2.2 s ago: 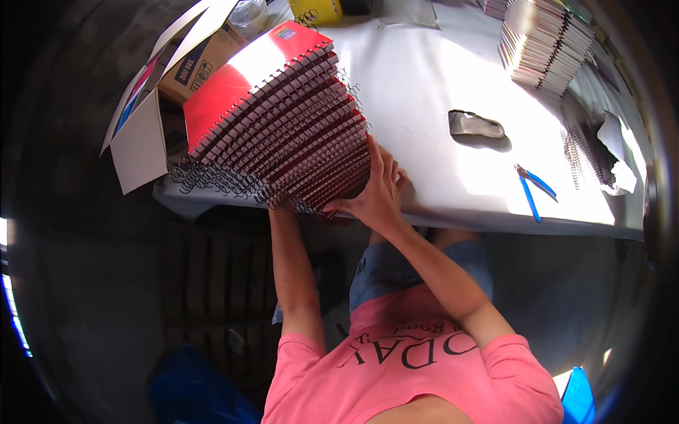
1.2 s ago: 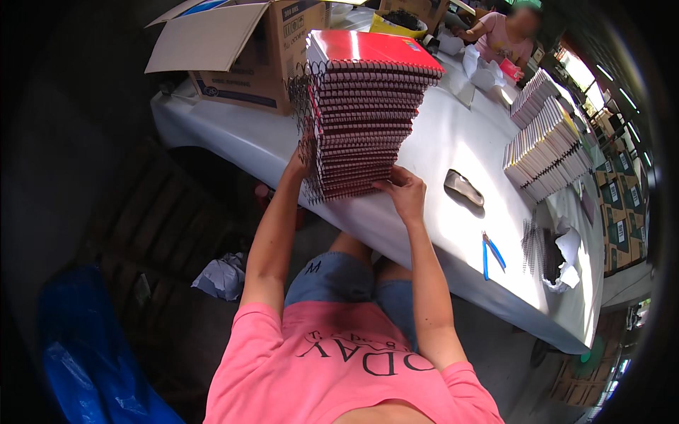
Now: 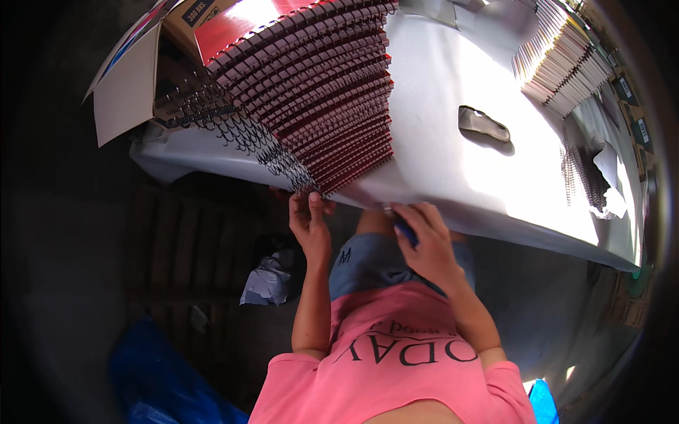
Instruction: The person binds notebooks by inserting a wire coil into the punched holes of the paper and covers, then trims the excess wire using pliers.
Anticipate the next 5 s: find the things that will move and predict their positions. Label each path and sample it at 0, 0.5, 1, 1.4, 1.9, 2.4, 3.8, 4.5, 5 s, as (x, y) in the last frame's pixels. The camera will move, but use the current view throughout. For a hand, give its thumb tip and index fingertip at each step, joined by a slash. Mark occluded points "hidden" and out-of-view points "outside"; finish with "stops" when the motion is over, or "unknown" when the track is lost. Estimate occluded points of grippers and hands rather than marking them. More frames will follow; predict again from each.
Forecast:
blue-handled cutting pliers: (400, 224) (348, 209) (356, 207) (348, 206) (353, 202) (343, 201) (350, 201) (339, 195) (346, 188)
bunch of black wire coil offcuts: hidden hidden hidden hidden hidden hidden (304, 202) (297, 190) (298, 187)
left hand: (313, 193)/(316, 194) (317, 193)/(322, 198) (318, 197)/(321, 195) (320, 200)/(320, 195) (315, 201)/(313, 190) (311, 198)/(312, 189) (287, 204)/(301, 190) (303, 185)/(300, 180) (299, 187)/(299, 178)
right hand: (404, 231)/(406, 200) (362, 225)/(358, 192) (371, 219)/(367, 193) (358, 219)/(353, 191) (362, 216)/(360, 185) (356, 218)/(352, 191) (363, 214)/(362, 185) (351, 207)/(354, 183) (359, 200)/(358, 170)

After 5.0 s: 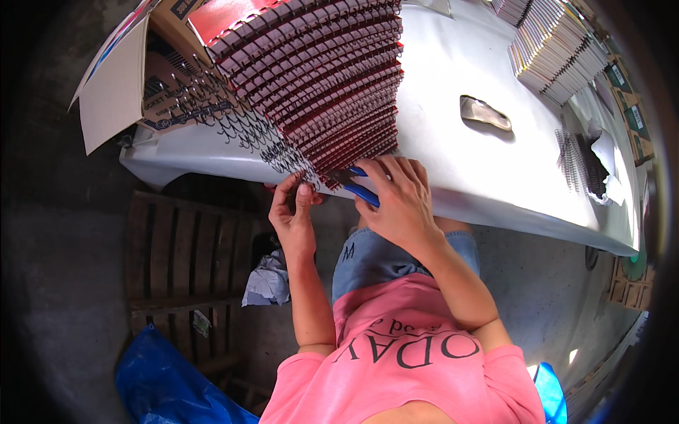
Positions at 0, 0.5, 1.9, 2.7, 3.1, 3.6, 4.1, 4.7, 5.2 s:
blue-handled cutting pliers: (354, 183) (346, 186) (341, 176) (353, 172) (337, 172) (351, 175) (333, 170) (398, 183) (419, 188)
bunch of black wire coil offcuts: (300, 184) (306, 181) (301, 177) (302, 181) (295, 175) (294, 177) (297, 175) (266, 254) hidden
left hand: (302, 185)/(301, 174) (301, 185)/(303, 175) (301, 178)/(297, 166) (294, 177)/(283, 157) (290, 171)/(286, 157) (289, 176)/(285, 160) (289, 170)/(286, 155) (257, 248)/(256, 242) (238, 248)/(237, 249)
right hand: (365, 195)/(363, 164) (364, 200)/(354, 171) (357, 191)/(354, 162) (362, 189)/(360, 153) (348, 189)/(349, 155) (361, 188)/(358, 155) (352, 177)/(348, 154) (393, 198)/(394, 171) (417, 202)/(416, 174)

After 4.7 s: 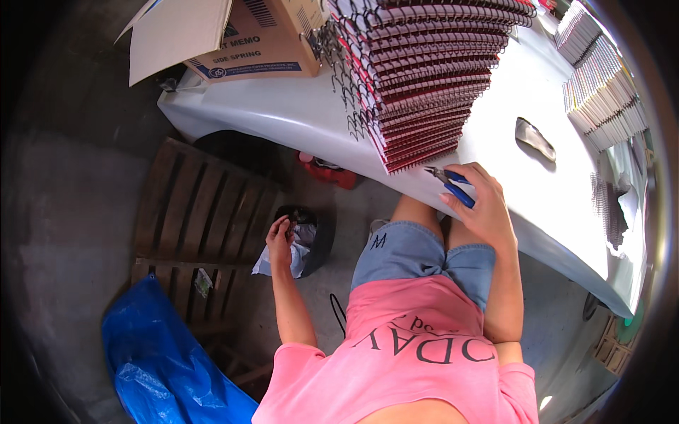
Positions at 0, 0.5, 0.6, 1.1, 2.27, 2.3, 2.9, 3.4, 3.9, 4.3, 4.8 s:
blue-handled cutting pliers: (451, 182) (469, 192) (468, 189) (424, 158) (400, 147) (398, 147) (410, 147) (426, 113) (427, 116) (409, 139) (421, 141)
bunch of black wire coil offcuts: hidden hidden hidden hidden hidden hidden (352, 133) (343, 136) (340, 130) (339, 138) (340, 141)
left hand: (284, 219)/(283, 213) (262, 216)/(259, 217) (262, 204)/(256, 201) (361, 124)/(355, 112) (362, 137)/(355, 126) (361, 137)/(355, 126) (351, 133)/(355, 125) (363, 120)/(360, 107) (363, 112)/(358, 102) (362, 121)/(352, 105) (364, 123)/(354, 106)
right hand: (443, 196)/(449, 170) (464, 205)/(469, 178) (468, 203)/(472, 175) (429, 178)/(438, 137) (404, 163)/(416, 134) (404, 163)/(415, 134) (414, 161)/(417, 134) (414, 123)/(436, 87) (406, 138)/(433, 94) (404, 154)/(424, 126) (417, 154)/(429, 122)

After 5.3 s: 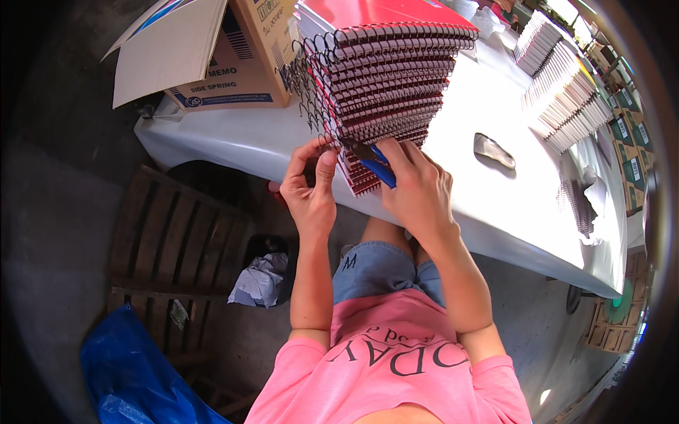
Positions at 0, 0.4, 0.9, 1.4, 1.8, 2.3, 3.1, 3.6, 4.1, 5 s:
blue-handled cutting pliers: (370, 159) (388, 162) (372, 154) (392, 146) (376, 149) (379, 150) (374, 138) (386, 132) (381, 132) (469, 176)
bunch of black wire coil offcuts: (312, 167) (314, 165) (313, 154) (308, 151) (307, 153) (308, 155) (305, 141) (308, 143) (306, 145) hidden
left hand: (327, 151)/(323, 139) (301, 152)/(314, 145) (329, 137)/(326, 124) (326, 135)/(322, 120) (324, 135)/(320, 122) (293, 144)/(305, 130) (325, 114)/(326, 109) (329, 121)/(322, 106) (325, 124)/(321, 108) (232, 235)/(235, 239)
right hand: (377, 179)/(383, 147) (386, 175)/(397, 142) (372, 168)/(387, 141) (385, 165)/(398, 128) (368, 164)/(384, 132) (383, 168)/(387, 131) (380, 157)/(387, 124) (387, 152)/(399, 114) (385, 147)/(389, 116) (461, 193)/(462, 153)

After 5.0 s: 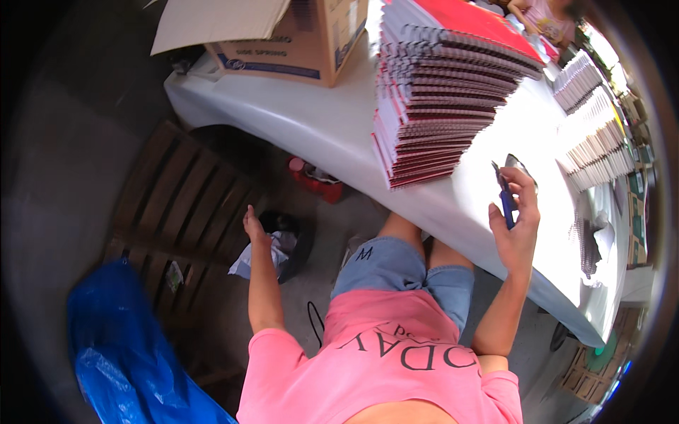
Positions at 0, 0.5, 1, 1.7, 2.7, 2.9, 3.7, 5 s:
blue-handled cutting pliers: (506, 195) (472, 161) (443, 136) (453, 127) (453, 121) (450, 117) (441, 113) (458, 113)
bunch of black wire coil offcuts: hidden hidden hidden (386, 87) (347, 104) (361, 90) stops
left hand: (250, 203)/(252, 207) (396, 107)/(366, 66) (391, 87)/(386, 69) (389, 93)/(384, 73) (328, 68)/(364, 63) (386, 62)/(391, 59) (395, 62)/(389, 55) (392, 68)/(387, 59)
right hand: (495, 209)/(505, 172) (459, 182)/(471, 138) (435, 151)/(451, 110) (445, 140)/(469, 110) (452, 133)/(472, 101) (450, 134)/(468, 98) (441, 131)/(458, 97) (450, 125)/(476, 93)

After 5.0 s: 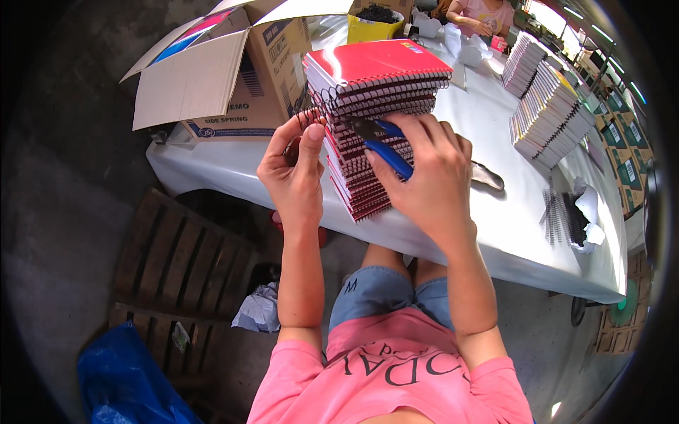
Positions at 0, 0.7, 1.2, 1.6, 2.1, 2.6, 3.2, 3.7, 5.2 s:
blue-handled cutting pliers: (382, 142) (401, 145) (457, 193) (444, 183) (405, 139) (375, 132) (383, 133) (376, 131) (379, 126)
bunch of black wire coil offcuts: (293, 151) (258, 192) hidden hidden hidden hidden hidden hidden hidden
left hand: (314, 123)/(312, 115) (239, 187)/(250, 179) (238, 284)/(252, 282) (247, 212)/(240, 199) (318, 95)/(319, 91) (317, 105)/(320, 95) (318, 104)/(321, 93) (318, 108)/(321, 93) (287, 114)/(299, 95)
right hand: (378, 154)/(394, 119) (384, 164)/(398, 132) (438, 207)/(451, 177) (444, 198)/(444, 164) (399, 157)/(406, 117) (374, 150)/(385, 111) (381, 150)/(389, 112) (382, 145)/(390, 112) (362, 145)/(384, 113)

